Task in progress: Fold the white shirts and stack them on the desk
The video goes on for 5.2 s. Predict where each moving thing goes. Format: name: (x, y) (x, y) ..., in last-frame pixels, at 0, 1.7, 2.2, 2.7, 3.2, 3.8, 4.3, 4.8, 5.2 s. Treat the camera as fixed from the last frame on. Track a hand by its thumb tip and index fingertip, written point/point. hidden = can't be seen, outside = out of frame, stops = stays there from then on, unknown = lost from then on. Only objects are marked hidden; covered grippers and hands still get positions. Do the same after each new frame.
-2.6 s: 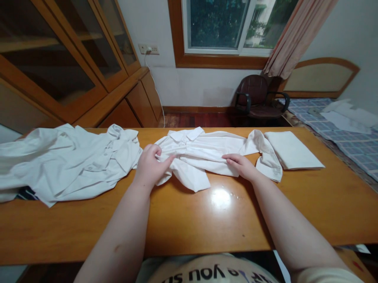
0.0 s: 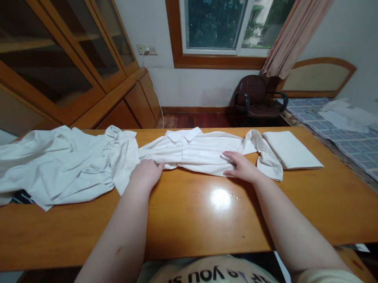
left hand: (164, 162)/(155, 167) (160, 150)/(161, 150) (171, 159)/(167, 158) (165, 166)/(154, 160) (170, 163)/(159, 150) (171, 161)/(169, 153) (164, 157)/(165, 158) (159, 159)/(156, 164) (170, 167)/(159, 147)
right hand: (224, 173)/(222, 154) (240, 150)/(243, 147) (228, 167)/(231, 159) (241, 152)/(245, 146) (241, 149)/(243, 146) (236, 158)/(233, 144) (236, 157)/(232, 147) (246, 147)/(244, 144) (228, 163)/(229, 147)

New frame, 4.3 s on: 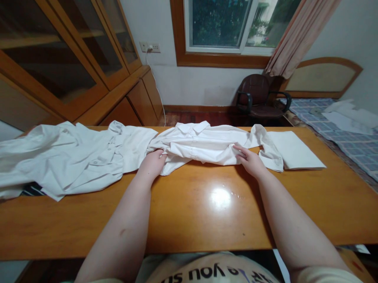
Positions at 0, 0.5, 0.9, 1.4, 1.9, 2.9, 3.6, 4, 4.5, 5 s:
white button-up shirt: (201, 146) (201, 150) (200, 149) (200, 146) (199, 148) (203, 163) (202, 165) (200, 170) stops
left hand: (166, 154)/(167, 155) (162, 156)/(158, 161) (173, 164)/(162, 144) (165, 151)/(155, 136) (176, 160)/(175, 150) (177, 158)/(177, 160) (180, 163)/(179, 163) (180, 166)/(175, 171) (184, 165)/(183, 162) (181, 159)/(181, 152)
right hand: (238, 156)/(234, 146) (248, 146)/(246, 143) (229, 162)/(231, 146) (235, 155)/(238, 152) (236, 155)/(235, 153) (242, 156)/(235, 161) (234, 159)/(236, 144) (235, 170)/(237, 173) (226, 164)/(226, 154) (223, 163)/(225, 151)

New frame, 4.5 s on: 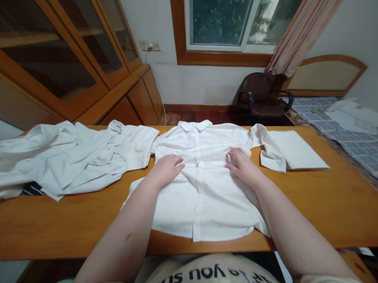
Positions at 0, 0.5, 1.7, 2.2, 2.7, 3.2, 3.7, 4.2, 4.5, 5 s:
left hand: (184, 165)/(184, 162) (182, 159)/(181, 151) (176, 157)/(176, 158) (190, 176)/(190, 162) (184, 181)/(185, 167) (187, 176)/(185, 159) (185, 169)/(184, 154) unknown
right hand: (227, 164)/(226, 154) (224, 163)/(226, 151) (213, 176)/(207, 167) (211, 184)/(206, 165) (217, 175)/(216, 159) (223, 166)/(222, 152) (225, 160)/(224, 150) (251, 180)/(251, 185) (261, 190)/(263, 197) (234, 168)/(235, 156)

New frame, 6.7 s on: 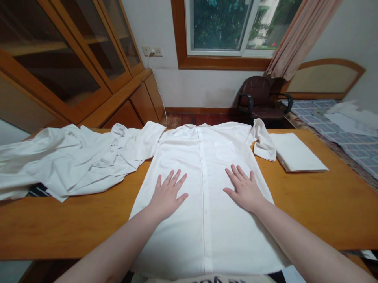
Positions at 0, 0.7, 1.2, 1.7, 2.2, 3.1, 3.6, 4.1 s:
left hand: (185, 194)/(186, 176) (208, 169)/(203, 154) unknown
right hand: (225, 187)/(227, 169) (226, 190)/(228, 172) (221, 179)/(226, 175) (210, 161)/(214, 149) (210, 166)/(214, 153) (210, 168)/(214, 155) (252, 152)/(254, 151) (263, 153)/(270, 149)

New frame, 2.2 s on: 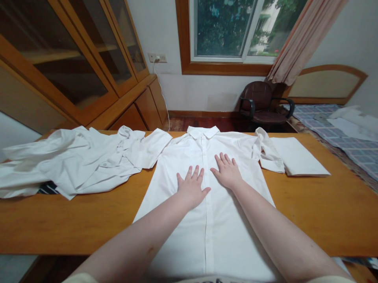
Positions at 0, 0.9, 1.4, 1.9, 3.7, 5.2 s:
right hand: (212, 168)/(216, 155) (212, 170)/(216, 157) (254, 155)/(256, 154) (265, 156)/(271, 153) unknown

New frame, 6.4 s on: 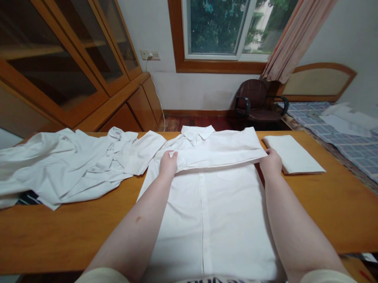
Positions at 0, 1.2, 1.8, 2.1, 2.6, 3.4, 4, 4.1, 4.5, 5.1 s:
left hand: (175, 152)/(174, 152) (167, 154)/(167, 153) (165, 154)/(166, 155) (165, 158)/(163, 156) (199, 176)/(201, 171) (193, 175)/(191, 177) (193, 172)/(195, 174) (191, 172)/(193, 174) (188, 178)/(190, 179) (188, 177)/(189, 178)
right hand: (262, 155)/(261, 153) (256, 154)/(257, 154) (262, 155)/(260, 151) (253, 156)/(254, 153) (252, 157)/(254, 161) (247, 161)/(251, 159) (252, 151)/(251, 155) (252, 151)/(251, 156) (245, 157)/(250, 161) (248, 152)/(250, 160)

